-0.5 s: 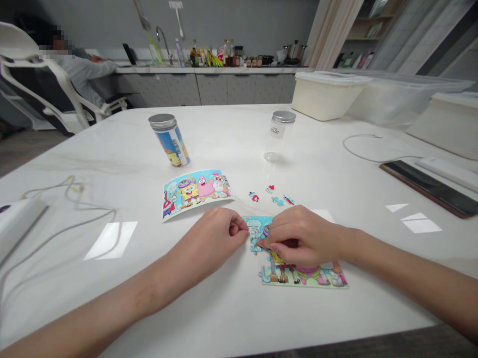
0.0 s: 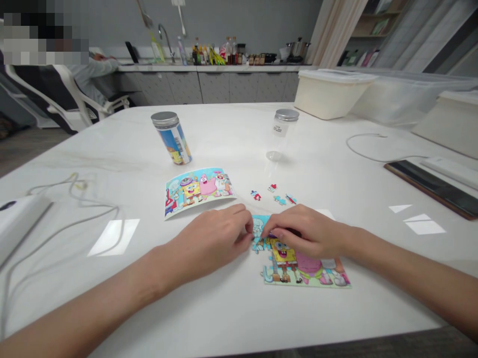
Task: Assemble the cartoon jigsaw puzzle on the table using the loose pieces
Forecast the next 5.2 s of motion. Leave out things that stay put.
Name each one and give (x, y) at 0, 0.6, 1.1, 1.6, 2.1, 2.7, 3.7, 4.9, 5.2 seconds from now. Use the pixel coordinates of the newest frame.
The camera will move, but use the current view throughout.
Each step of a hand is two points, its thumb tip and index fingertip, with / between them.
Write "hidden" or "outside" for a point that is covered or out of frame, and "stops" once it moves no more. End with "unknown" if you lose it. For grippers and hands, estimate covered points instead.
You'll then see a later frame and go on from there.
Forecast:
left hand: (245, 235)/(246, 237) (247, 245)/(238, 249) (246, 245)/(231, 254) (251, 238)/(247, 250) (247, 240)/(240, 250) (247, 221)/(244, 233) (244, 235)/(239, 241) (252, 220)/(246, 228) (247, 231)/(245, 228)
right hand: (274, 234)/(264, 242) (273, 244)/(294, 254) (273, 244)/(296, 253) (275, 245)/(286, 255) (274, 238)/(266, 245) (271, 238)/(265, 245) (271, 233)/(257, 236) (268, 222)/(258, 216) (266, 215)/(267, 218)

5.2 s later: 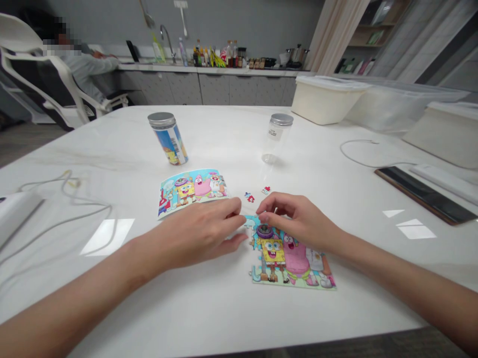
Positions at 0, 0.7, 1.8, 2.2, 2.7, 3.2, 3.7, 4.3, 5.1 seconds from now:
pale blue puzzle piece: (250, 226) (247, 223) (263, 227) (257, 227) (252, 226) stops
left hand: (238, 232)/(237, 229) (226, 236)/(236, 236) (262, 227)/(244, 223) (258, 231)/(243, 220) (246, 227)/(247, 233) (244, 226)/(247, 229) (234, 243)/(241, 248) (236, 248)/(242, 249) (222, 249)/(231, 236)
right hand: (258, 217)/(258, 220) (263, 220)/(260, 225) (259, 214)/(251, 221) (256, 228)/(256, 225) (261, 223)/(255, 228) (262, 229)/(255, 232) (262, 228)/(256, 232) (261, 229)/(256, 232) (266, 222)/(258, 229)

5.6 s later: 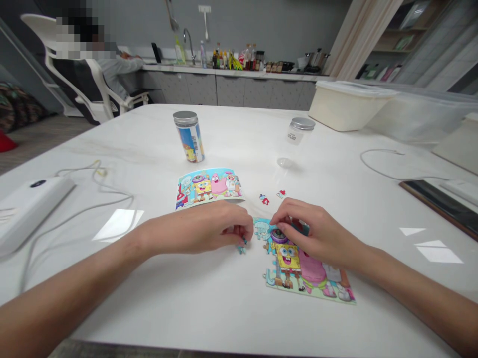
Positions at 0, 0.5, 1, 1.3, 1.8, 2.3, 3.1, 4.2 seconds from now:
cartoon reference picture card: (209, 187) (209, 187) (209, 187) (209, 187) (209, 187) (209, 187) (209, 187) (218, 182)
blue and brown puzzle piece: (242, 246) (262, 247) (264, 247) (264, 246) (265, 245) (263, 248) stops
left hand: (240, 240)/(247, 246) (261, 241)/(266, 244) (241, 246)/(254, 250) (245, 251)/(247, 257) (247, 259)/(250, 261) (245, 245)/(247, 243) (246, 237)/(249, 223) (218, 196)/(207, 203)
right hand: (283, 225)/(275, 231) (281, 228)/(274, 234) (281, 228)/(273, 235) (280, 229)/(273, 235) (278, 232)/(271, 237) (284, 226)/(274, 230) (300, 186)/(292, 185) (299, 211)/(295, 205)

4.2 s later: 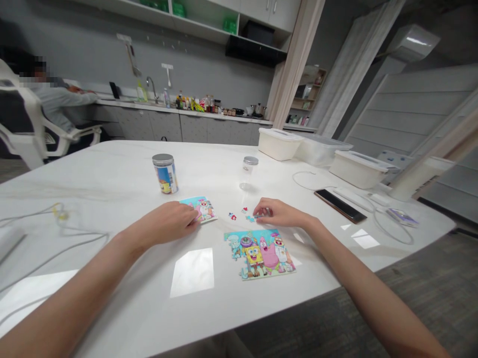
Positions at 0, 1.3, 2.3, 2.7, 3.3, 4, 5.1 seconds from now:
cartoon reference picture card: (196, 209) (195, 205) (189, 195) (199, 211) (191, 211) (188, 213) (184, 214)
bunch of loose puzzle pieces: hidden (204, 215) (201, 216) (241, 209) stops
left hand: (197, 220)/(187, 228) (194, 209)/(194, 211) (188, 198)/(185, 206) (200, 221)/(196, 223) (200, 224)/(205, 221) (210, 229)/(210, 229) (215, 233)/(206, 242)
right hand: (258, 221)/(255, 217) (254, 203)/(250, 207) (210, 229)/(196, 221) (247, 210)/(235, 201) (249, 214)/(237, 211) (254, 206)/(245, 207) (253, 221)/(252, 220)

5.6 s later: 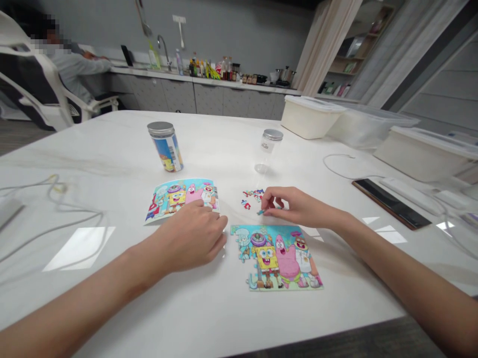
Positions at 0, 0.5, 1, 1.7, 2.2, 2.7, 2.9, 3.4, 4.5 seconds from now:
turquoise puzzle piece: (261, 212) (255, 247) (252, 258) (253, 260) (252, 249) (253, 256) (253, 263) (253, 265) (253, 269)
left hand: (222, 233)/(211, 242) (229, 293)/(236, 297) (234, 302)/(239, 302) (242, 278)/(234, 284) (248, 248)/(244, 256) (241, 292)/(245, 298) (233, 305)/(247, 305) (234, 304)/(239, 307) (233, 304)/(239, 305)
right hand: (266, 215)/(265, 216) (258, 243)/(250, 245) (255, 257)/(248, 252) (258, 258)/(247, 254) (253, 261)/(249, 240) (255, 251)/(246, 254) (253, 259)/(250, 259) (255, 260)/(252, 261) (267, 270)/(260, 283)

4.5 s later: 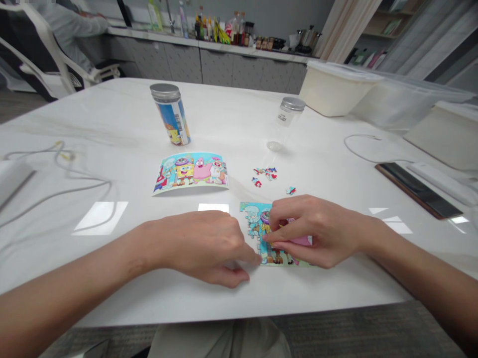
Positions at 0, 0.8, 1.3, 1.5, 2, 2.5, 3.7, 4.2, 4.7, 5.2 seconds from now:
blue puzzle piece with red stripe: (291, 190) (291, 190) (291, 190) (291, 190) (291, 190) (291, 190) (291, 190) (291, 190) (290, 189) (281, 185)
left hand: (240, 274)/(246, 275) (236, 218)/(234, 217) (237, 217)/(233, 210) (242, 216)/(231, 188) (222, 201)/(220, 179) stops
right hand: (278, 245)/(269, 257) (286, 175)/(277, 170) (278, 182)/(264, 173) (277, 183)/(261, 175) (283, 179)/(268, 171) (280, 179)/(273, 179) (285, 180)/(277, 175) (285, 181)/(277, 177) (293, 190)/(288, 188) (283, 190)/(281, 187)

